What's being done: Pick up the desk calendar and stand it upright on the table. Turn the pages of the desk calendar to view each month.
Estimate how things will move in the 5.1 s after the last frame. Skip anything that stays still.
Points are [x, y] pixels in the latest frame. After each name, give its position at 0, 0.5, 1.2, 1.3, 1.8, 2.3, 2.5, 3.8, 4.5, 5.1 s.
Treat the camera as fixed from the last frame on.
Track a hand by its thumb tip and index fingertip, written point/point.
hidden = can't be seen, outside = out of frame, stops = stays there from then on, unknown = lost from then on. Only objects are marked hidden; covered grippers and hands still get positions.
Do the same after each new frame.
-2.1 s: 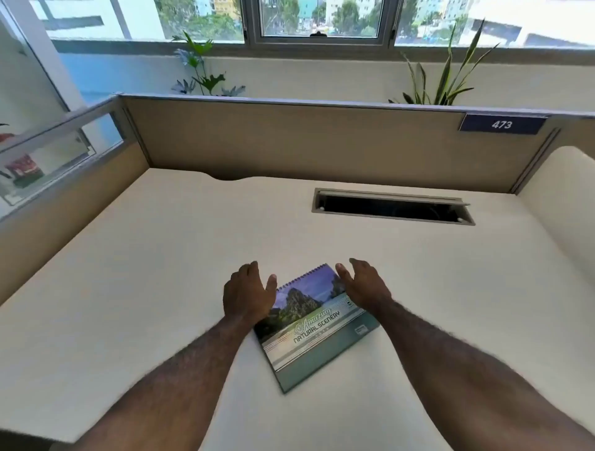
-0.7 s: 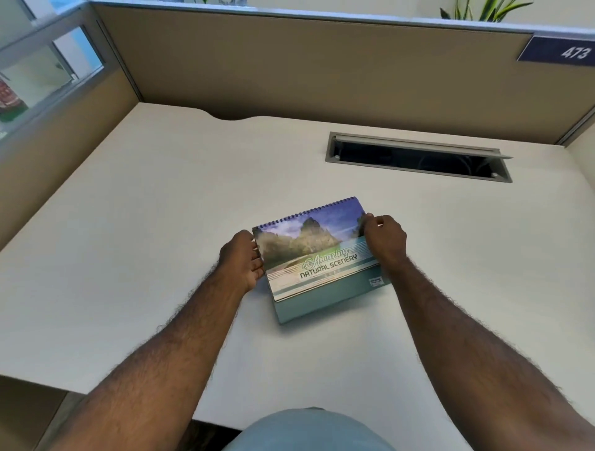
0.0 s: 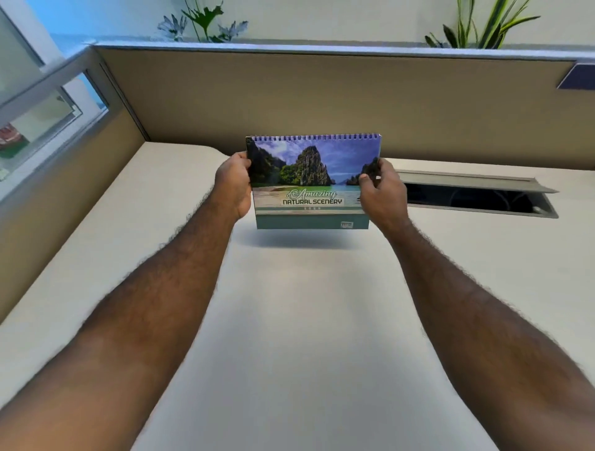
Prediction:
spiral-bound desk calendar: [312, 182] [301, 161] stops
left hand: [247, 166]/[262, 154] [249, 143]/[260, 134] [248, 145]/[260, 137] [248, 146]/[263, 139] [240, 134]/[263, 141] [229, 133]/[260, 143] [229, 133]/[260, 142] [249, 153]/[257, 148] stops
right hand: [366, 175]/[365, 167] [353, 163]/[350, 143] [338, 170]/[352, 171] [337, 172]/[351, 170] [343, 165]/[342, 176] [386, 76]/[339, 93] [352, 79]/[335, 99] [343, 170]/[349, 180] [366, 117]/[349, 123] [349, 111]/[347, 125]

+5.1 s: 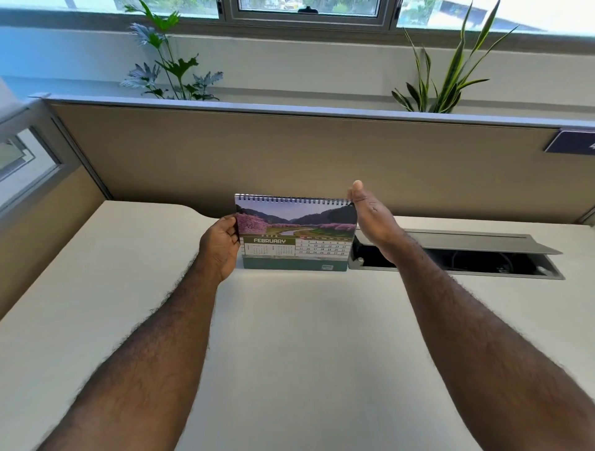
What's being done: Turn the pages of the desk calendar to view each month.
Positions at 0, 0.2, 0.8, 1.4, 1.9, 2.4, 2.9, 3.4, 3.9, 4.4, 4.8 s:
right hand: [355, 182]/[347, 192] [369, 210]/[371, 210] [341, 242]/[349, 244] [354, 243]/[354, 253] [393, 169]/[358, 186] [347, 178]/[342, 187] [340, 249]/[341, 248] [345, 246]/[348, 256] [357, 242]/[356, 260] [390, 157]/[350, 174] [356, 188]/[357, 189]

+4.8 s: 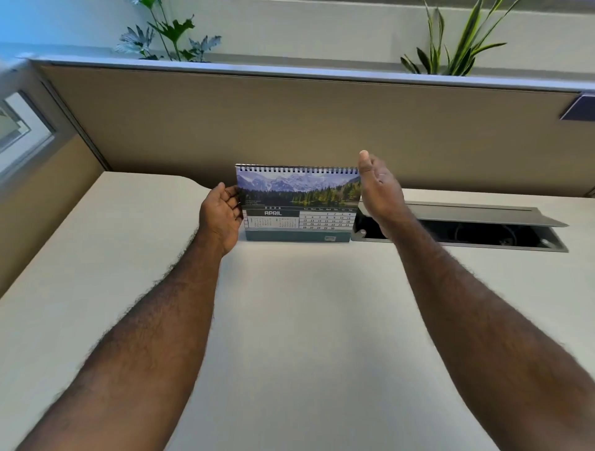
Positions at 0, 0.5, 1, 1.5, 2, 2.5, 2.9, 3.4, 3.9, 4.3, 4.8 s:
left hand: [225, 186]/[245, 187] [226, 186]/[246, 186] [223, 189]/[245, 192] [221, 189]/[245, 191] [221, 190]/[246, 191] [220, 190]/[244, 192] [237, 192]/[254, 198] [240, 198]/[246, 194] stops
right hand: [361, 154]/[362, 157] [339, 222]/[347, 222] [366, 183]/[358, 189] [366, 127]/[341, 148] [354, 211]/[353, 215] [353, 215]/[354, 226] [370, 203]/[376, 219] [397, 113]/[354, 133] [371, 186]/[369, 187] [347, 214]/[357, 223] [357, 211]/[354, 225]

